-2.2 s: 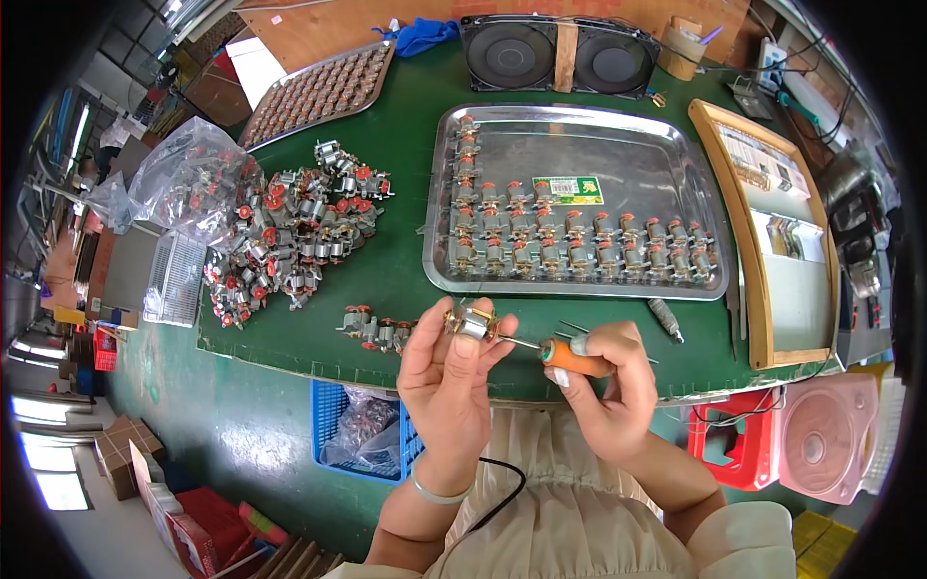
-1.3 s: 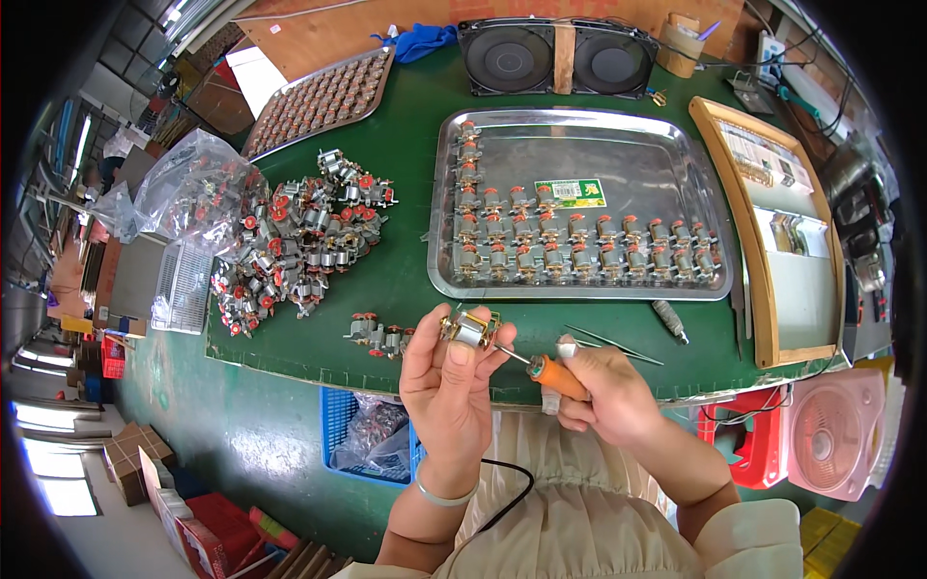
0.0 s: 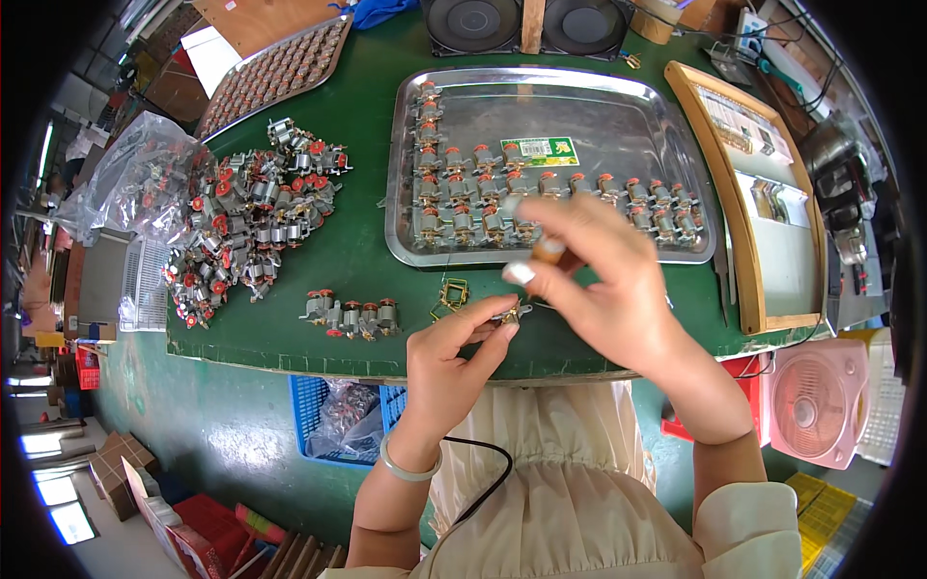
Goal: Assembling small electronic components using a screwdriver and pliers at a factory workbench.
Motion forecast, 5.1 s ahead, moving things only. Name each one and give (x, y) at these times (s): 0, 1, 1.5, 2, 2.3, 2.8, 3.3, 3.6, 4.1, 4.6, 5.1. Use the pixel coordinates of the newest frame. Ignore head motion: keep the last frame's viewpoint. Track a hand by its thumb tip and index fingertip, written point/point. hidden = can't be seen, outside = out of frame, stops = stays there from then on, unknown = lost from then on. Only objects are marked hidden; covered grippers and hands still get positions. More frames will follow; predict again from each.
orange-handled screwdriver: (543, 256) (538, 248) (532, 233) (545, 248) (575, 263) (608, 301) (632, 299) (645, 330) (599, 335) (607, 350) (611, 335)
small metal component with red cap: (508, 313) (508, 311) (510, 310) (504, 313) (504, 310) (513, 324) (520, 323) (514, 317) (509, 323) (522, 325) (527, 318)
left hand: (510, 330)/(510, 298) (505, 331)/(502, 300) (508, 326)/(505, 295) (504, 328)/(502, 297) (502, 327)/(499, 295) (480, 315)/(506, 288) (487, 317)/(513, 286) (483, 315)/(505, 277) (472, 311)/(495, 294) (506, 327)/(507, 310) (501, 319)/(503, 302)
right hand: (531, 270)/(527, 208) (523, 260)/(516, 199) (528, 251)/(520, 188) (524, 252)/(536, 222) (566, 228)/(590, 223) (555, 300)/(541, 282) (583, 295)/(570, 284) (621, 304)/(596, 288) (550, 330)/(521, 317) (542, 351)/(536, 328) (556, 337)/(541, 307)

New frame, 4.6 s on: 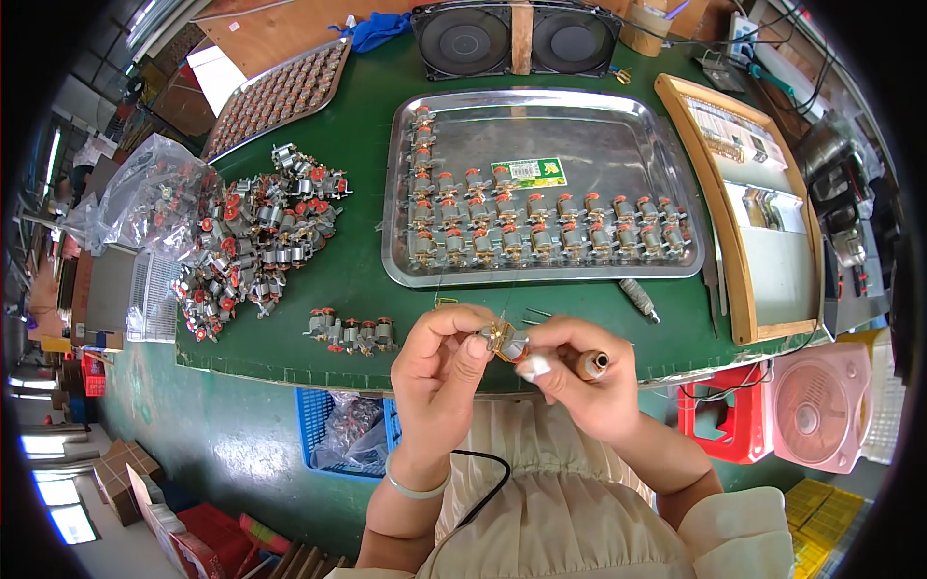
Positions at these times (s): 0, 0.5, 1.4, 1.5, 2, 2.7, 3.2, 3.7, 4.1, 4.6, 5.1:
orange-handled screwdriver: (588, 365) (593, 350) (591, 354) (592, 352) (588, 350) (596, 348) (646, 311) (623, 373) (635, 349) (643, 346) (636, 321)
small metal component with red cap: (505, 342) (510, 335) (513, 345) (514, 346) (513, 331) (502, 321) (502, 311) (534, 303) (528, 299) (535, 306) (522, 311)
gray tape-wrapped hand tool: (637, 298) (637, 298) (637, 298) (637, 298) (637, 298) (637, 298) (632, 291) (595, 333) (585, 330) (587, 337) (621, 300)
left hand: (489, 344)/(491, 327) (485, 336)/(487, 320) (491, 342)/(490, 327) (491, 340)/(489, 325) (491, 340)/(486, 322) (479, 325)/(484, 307) (478, 314)/(489, 298) (515, 311)/(523, 295) (508, 308)/(513, 289) (514, 316)/(520, 296) (498, 313)/(505, 299)
right hand: (525, 366)/(519, 344) (539, 353)/(525, 324) (549, 350)/(526, 346) (547, 354)/(526, 349) (539, 349)/(529, 321) (578, 333)/(585, 303) (632, 312)/(650, 289) (597, 355)/(613, 326) (589, 356)/(602, 324) (598, 351)/(600, 344) (633, 323)/(640, 301)

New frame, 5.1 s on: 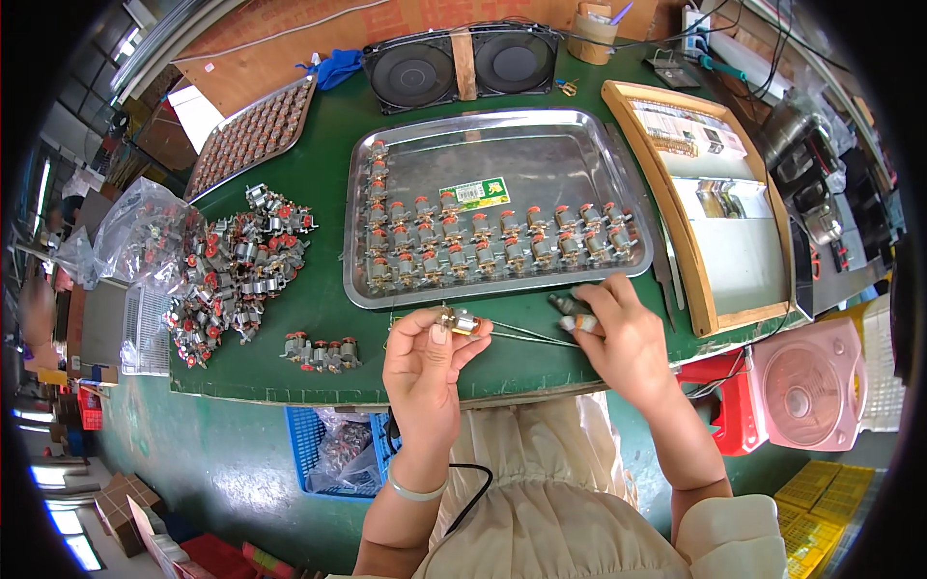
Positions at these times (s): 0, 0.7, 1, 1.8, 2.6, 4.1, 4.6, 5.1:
orange-handled screwdriver: (585, 324) (543, 367) (547, 370) (566, 356) (556, 359) (594, 338) (562, 357) (585, 354)
gray tape-wrapped hand tool: (566, 305) (583, 288) (583, 288) (583, 288) (583, 288) (532, 327) (560, 312) (560, 312)
metal tweezers: (536, 336) (499, 332) (500, 342) (516, 353) (503, 350) (539, 349) (536, 344) (528, 369)
left hand: (439, 327)/(447, 314) (448, 325)/(447, 312) (466, 340)/(444, 314) (464, 336)/(434, 309) (468, 336)/(439, 330) (484, 330)/(465, 319) (475, 343)/(428, 289) (483, 355)/(430, 287)
right hand: (582, 326)/(587, 304) (527, 348)/(513, 320) (524, 358)/(509, 331) (533, 363)/(524, 343) (517, 370)/(510, 348) (555, 354)/(560, 333) (552, 355)/(562, 341) (545, 378)/(517, 362)

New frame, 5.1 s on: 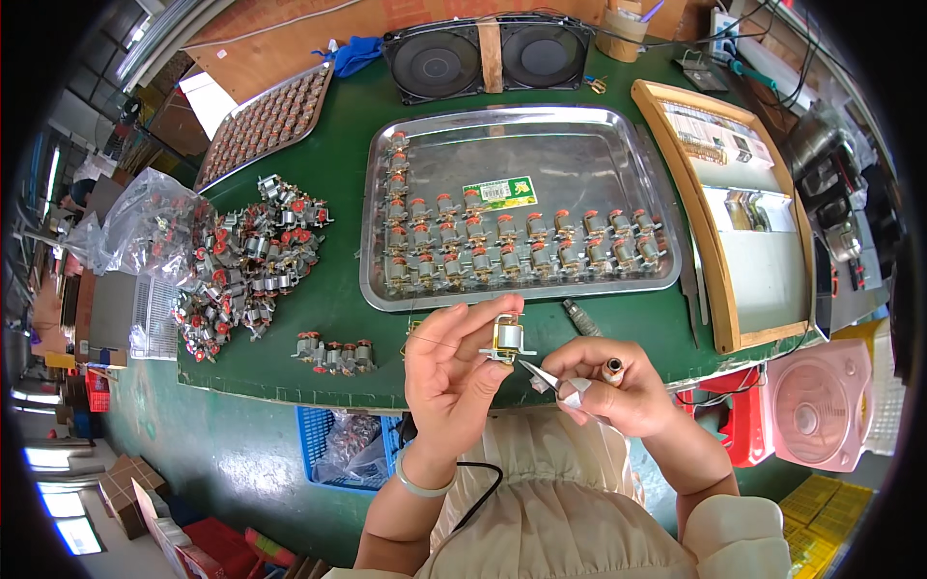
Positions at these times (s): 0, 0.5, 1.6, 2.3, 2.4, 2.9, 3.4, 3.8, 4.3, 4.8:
orange-handled screwdriver: (611, 372) (591, 415) (549, 353) (531, 209) (535, 202) (469, 266) (394, 341) (404, 326) (412, 351) (461, 356)
small metal component with red cap: (507, 337) (517, 341) (497, 320) (507, 201) (498, 199) stops
small metal component with red cap: (364, 355) (364, 355) (364, 355) (364, 355) (364, 355) (348, 366) (363, 373) (347, 359) (364, 347) (310, 357)
metal tweezers: (549, 379) (542, 377) (557, 357) stops
left hand: (509, 370)/(457, 297) (514, 373)/(473, 301) (498, 357)/(429, 294) (313, 356)/(300, 334) (309, 361)/(299, 340) (359, 374)/(351, 353) (380, 379)/(349, 354) (361, 375)/(351, 339) (373, 353)/(354, 336) (302, 365)/(303, 345)
right hand: (569, 394)/(542, 377) (557, 391)/(546, 374) (545, 331)/(540, 306) (540, 208)/(528, 197) (541, 203)/(525, 189) (377, 384)/(378, 348) (381, 373)/(382, 361) (373, 354)/(358, 330) (398, 359)/(388, 336) (456, 354)/(437, 323)

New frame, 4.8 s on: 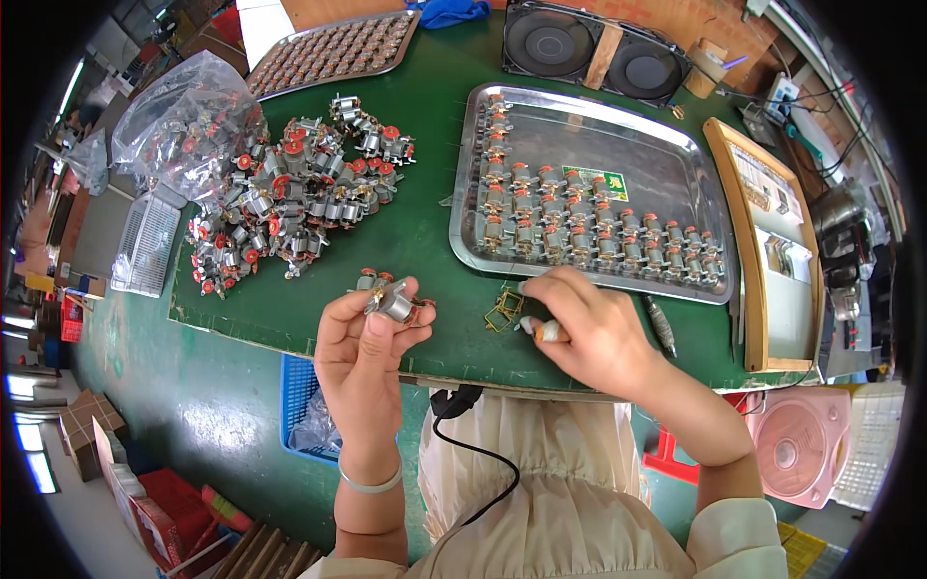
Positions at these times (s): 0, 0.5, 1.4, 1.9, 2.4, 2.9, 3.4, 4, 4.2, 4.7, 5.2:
orange-handled screwdriver: (552, 331) (537, 330) (593, 351) (621, 357) (649, 291) (608, 357) (550, 299) (535, 305) (560, 299) (604, 315) (600, 310)
small metal component with red cap: (394, 304) (399, 310) (470, 313) (465, 311) (472, 312) (484, 313) (473, 318) (463, 321) (459, 320) (484, 324) (533, 333)
small square brass frame: (501, 317) (501, 317) (501, 317) (501, 317) (501, 317) (501, 317) (516, 321) (533, 325) (539, 327) (551, 310) (537, 320)
bunch of brass frames: (510, 303) (511, 302) (551, 320) (559, 333) (598, 311) stops
left hand: (379, 313)/(380, 289) (381, 322)/(382, 298) (462, 328)/(457, 307) (457, 324)/(452, 305) (461, 326)/(456, 307) (471, 325)/(467, 306) (466, 330)/(460, 310) (452, 332)/(447, 310) (451, 330)/(447, 313) (473, 330)/(468, 311) (516, 333)/(511, 315)
right hand: (540, 329)/(537, 292) (545, 317)/(529, 273) (590, 337)/(581, 307) (603, 348)/(605, 320) (630, 297)/(626, 265) (594, 350)/(590, 329) (544, 322)/(559, 311) (537, 322)/(555, 314) (553, 325)/(543, 299) (575, 333)/(558, 272) (564, 339)/(550, 280)

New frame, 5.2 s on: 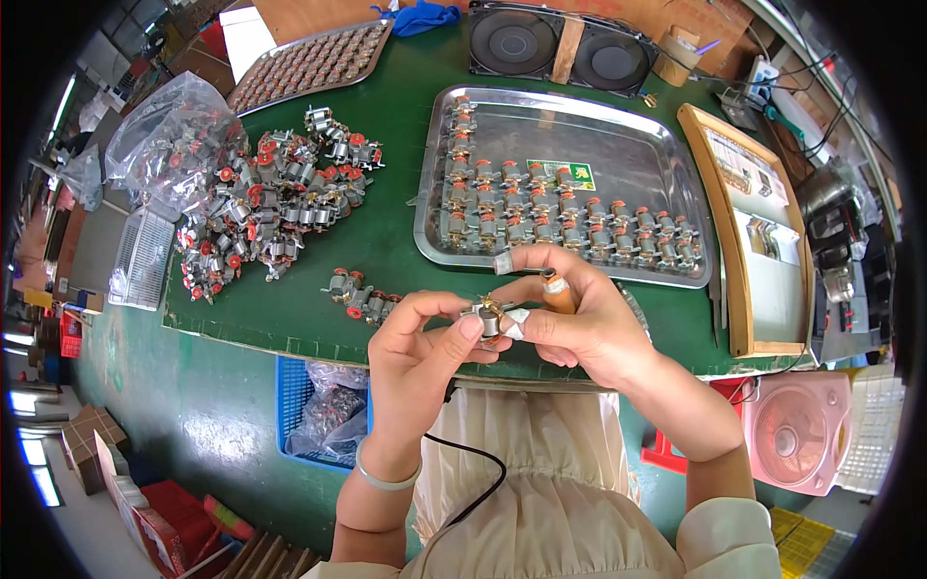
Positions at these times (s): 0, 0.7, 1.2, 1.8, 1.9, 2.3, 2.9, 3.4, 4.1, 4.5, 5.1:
orange-handled screwdriver: (558, 295) (563, 302) (584, 311) (609, 322) (604, 316) (554, 343) (543, 336) (543, 331) (543, 336) (549, 342) (546, 350)
small metal component with red cap: (487, 318) (501, 320) (502, 317) (494, 311) (491, 307) (470, 285) (464, 280) (463, 280) (469, 283) (462, 290) (460, 298)
small square brass frame: (492, 307) (507, 308) (506, 305) (495, 301) (489, 299) (468, 280) (459, 275) (458, 275) (465, 278) (458, 284) (456, 292)
left hand: (473, 321)/(469, 304) (487, 323)/(484, 306) (489, 320)/(482, 303) (492, 326)/(480, 296) (489, 320)/(475, 286) (466, 298)/(460, 260) (454, 292)/(445, 258) (453, 290)/(444, 258) (456, 298)/(444, 260) (448, 309)/(433, 266) (447, 315)/(430, 275)

